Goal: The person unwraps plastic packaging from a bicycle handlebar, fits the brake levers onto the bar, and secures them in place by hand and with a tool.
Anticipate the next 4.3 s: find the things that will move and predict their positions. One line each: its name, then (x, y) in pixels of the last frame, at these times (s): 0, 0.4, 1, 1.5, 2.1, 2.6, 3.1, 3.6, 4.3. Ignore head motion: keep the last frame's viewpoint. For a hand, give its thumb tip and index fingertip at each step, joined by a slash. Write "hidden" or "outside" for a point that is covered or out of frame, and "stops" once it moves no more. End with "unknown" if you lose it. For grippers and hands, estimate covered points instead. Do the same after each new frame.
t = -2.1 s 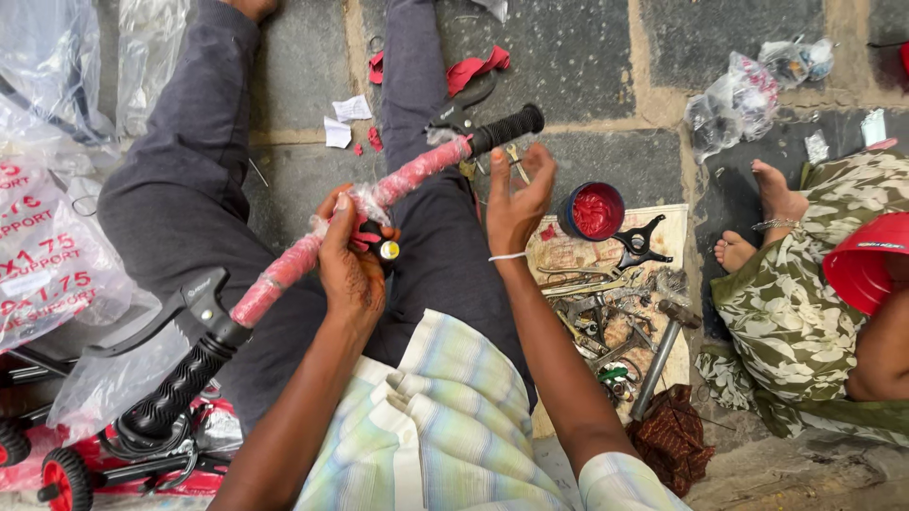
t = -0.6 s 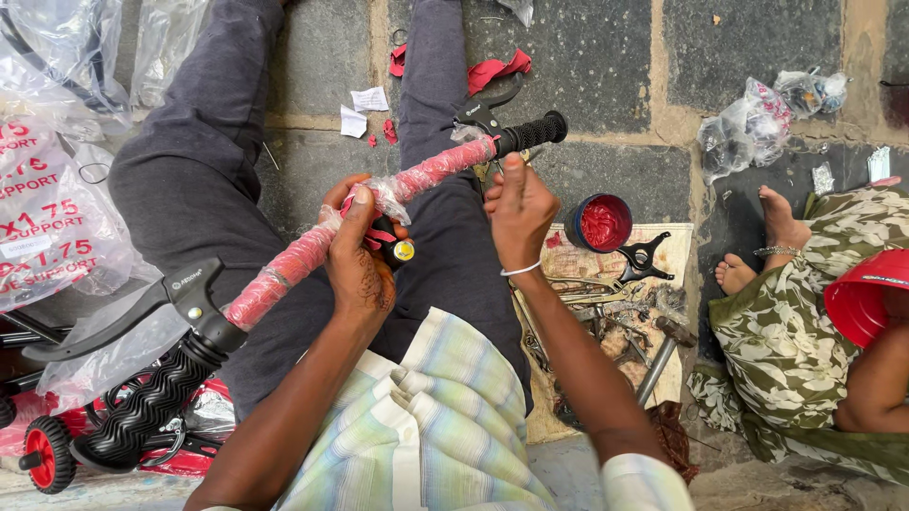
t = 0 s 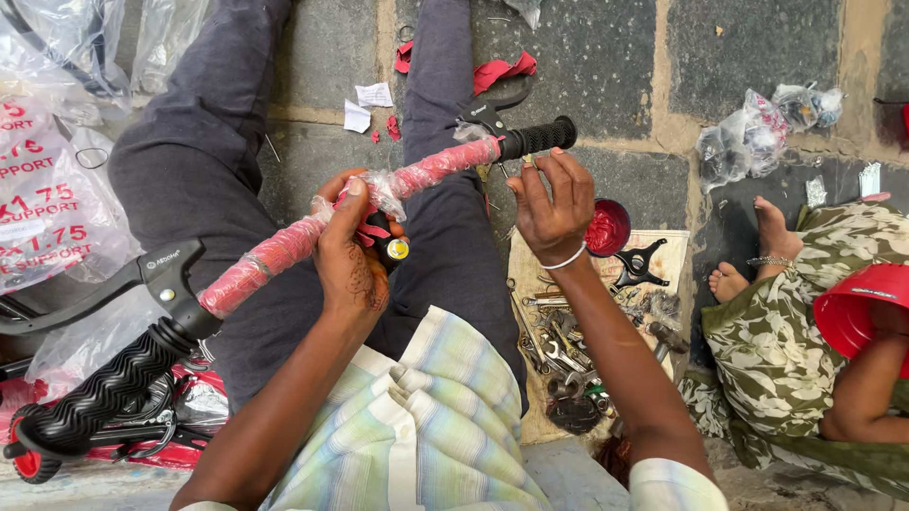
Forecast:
red handlebar with black grips and brake levers: (362, 197) (354, 190) (344, 202) (297, 168) (321, 164) (320, 164) (316, 161) (321, 158) (325, 156)
metal Allen key: (507, 168) (488, 162) (476, 163) (432, 264) (368, 206) (360, 208) (359, 211) (360, 166) (388, 156)
left hand: (351, 184)/(358, 173) (346, 182)/(351, 167) (339, 190)/(344, 171) (305, 164)/(283, 140) (342, 171)/(322, 150) stops
right hand: (507, 172)/(533, 158) (479, 168)/(500, 162) (502, 160)/(485, 169) (455, 238)/(436, 237) (383, 176)/(371, 169) (377, 166)/(359, 164) (382, 159)/(359, 168) (390, 218)/(399, 150) (427, 203)/(441, 155)

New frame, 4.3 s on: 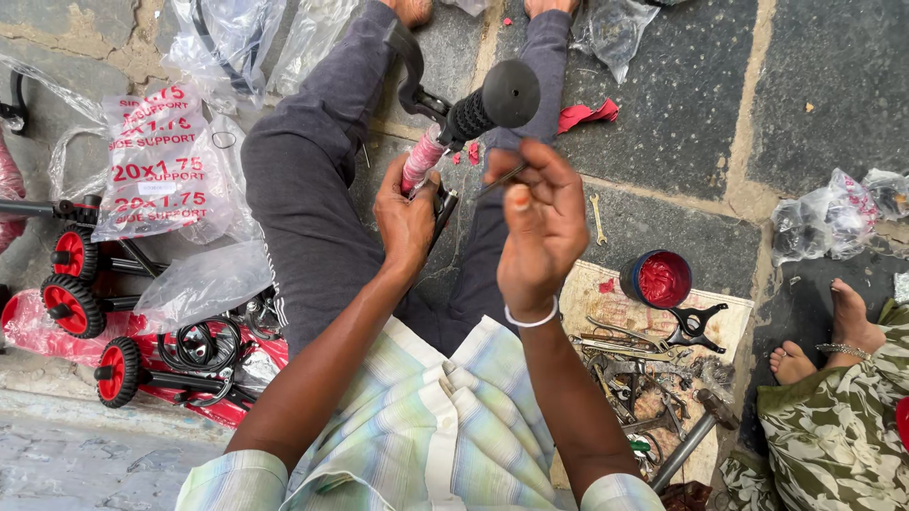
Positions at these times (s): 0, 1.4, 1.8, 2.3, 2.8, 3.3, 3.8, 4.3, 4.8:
red handlebar with black grips and brake levers: (423, 159) (392, 191) (443, 171) (432, 168) stops
metal Allen key: (493, 156) (517, 44) (541, 33) (545, 181) (481, 162) (472, 176) (479, 180) (490, 161) (481, 160)
left hand: (432, 176)/(420, 159) (376, 84)/(445, 123) (468, 186)/(481, 135) (449, 160)/(463, 121) (444, 161)/(455, 122) (439, 160)/(451, 124) (446, 163)/(461, 124) stops
right hand: (519, 200)/(538, 163) (539, 43)/(532, 33) (560, 35)/(556, 15) (532, 159)/(538, 150) (488, 171)/(488, 166) (484, 176)/(488, 164) (485, 177)/(489, 165) (547, 161)/(565, 123) (483, 166)/(499, 131)

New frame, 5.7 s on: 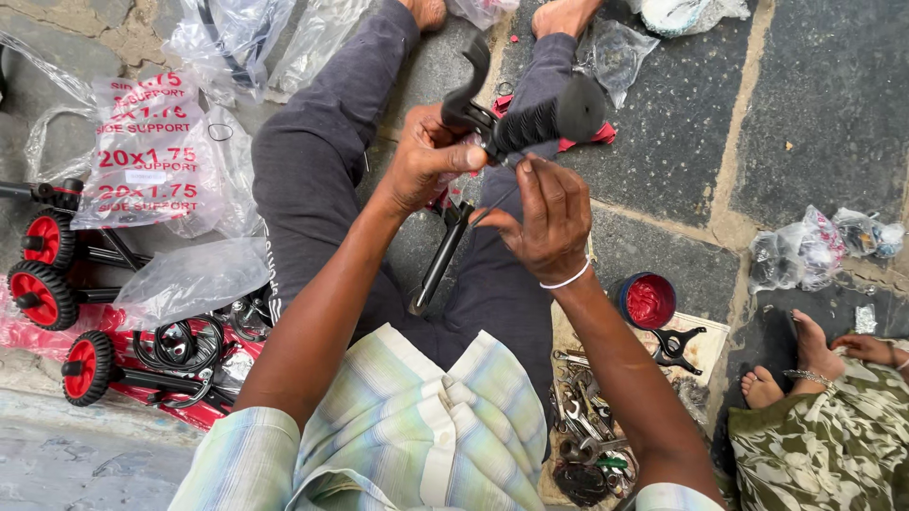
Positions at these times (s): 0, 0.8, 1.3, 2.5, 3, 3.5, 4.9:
red handlebar with black grips and brake levers: (452, 173) (460, 174) (456, 175) (465, 176) (461, 180) (453, 181) (419, 159)
metal Allen key: (511, 162) (517, 176) (507, 173) (518, 169) (518, 178) (510, 183) hidden
left hand: (476, 159)/(489, 132) (478, 168)/(490, 142) (477, 163)/(487, 142) (482, 163)/(490, 147) (478, 167)/(485, 152) (478, 172)/(476, 162) (221, 184)/(324, 170)
right hand: (477, 212)/(527, 159) (522, 178)/(546, 140) (495, 181)/(507, 164) (514, 193)/(528, 172) (538, 161)/(539, 164) (503, 191)/(507, 181) (432, 203)/(399, 217)

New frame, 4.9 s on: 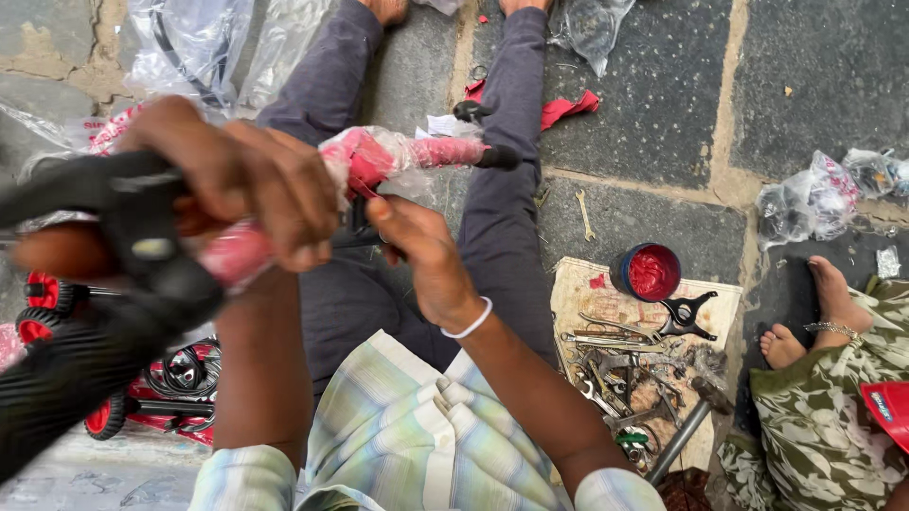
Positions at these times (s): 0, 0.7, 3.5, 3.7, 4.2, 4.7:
red handlebar with black grips and brake levers: (362, 159) (538, 194) hidden hidden hidden hidden
red-handled pliers: hidden hidden (534, 209) (534, 209) (555, 182) (634, 205)
small brass-coloured spanner: (585, 214) hidden (582, 192) (583, 201) (572, 207) hidden
left hand: (103, 229)/(232, 194) (376, 144)/(385, 137) (269, 228)/(257, 215) (287, 233)/(280, 218) (291, 235)/(288, 224) (328, 218)/(323, 211)
right hand: (394, 199)/(365, 216) (502, 208)/(510, 198) (577, 214)/(593, 196) (574, 222)/(587, 208) (559, 216)/(567, 218) (549, 272)/(561, 265)

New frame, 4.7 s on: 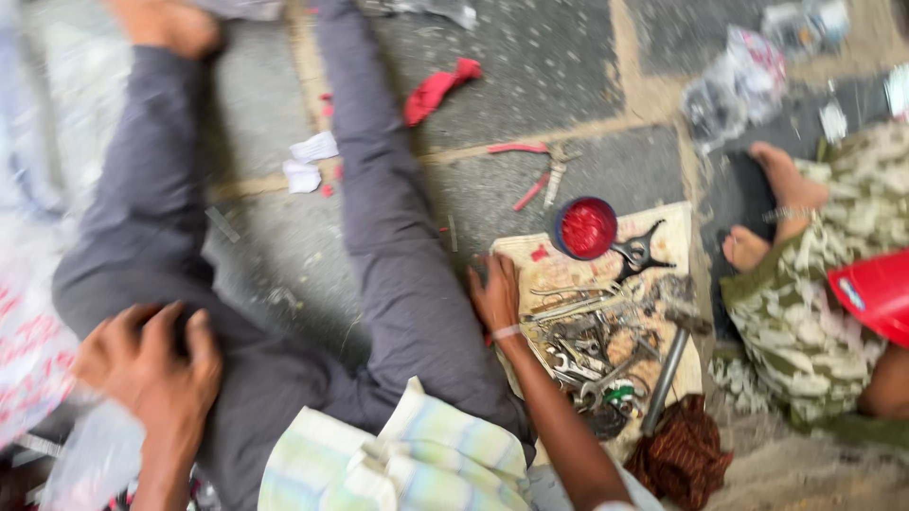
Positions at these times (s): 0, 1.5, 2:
left hand: (192, 327)/(182, 322) (73, 236)/(64, 233) outside
right hand: (475, 268)/(485, 255) (431, 253)/(438, 250) (419, 261)/(422, 255)

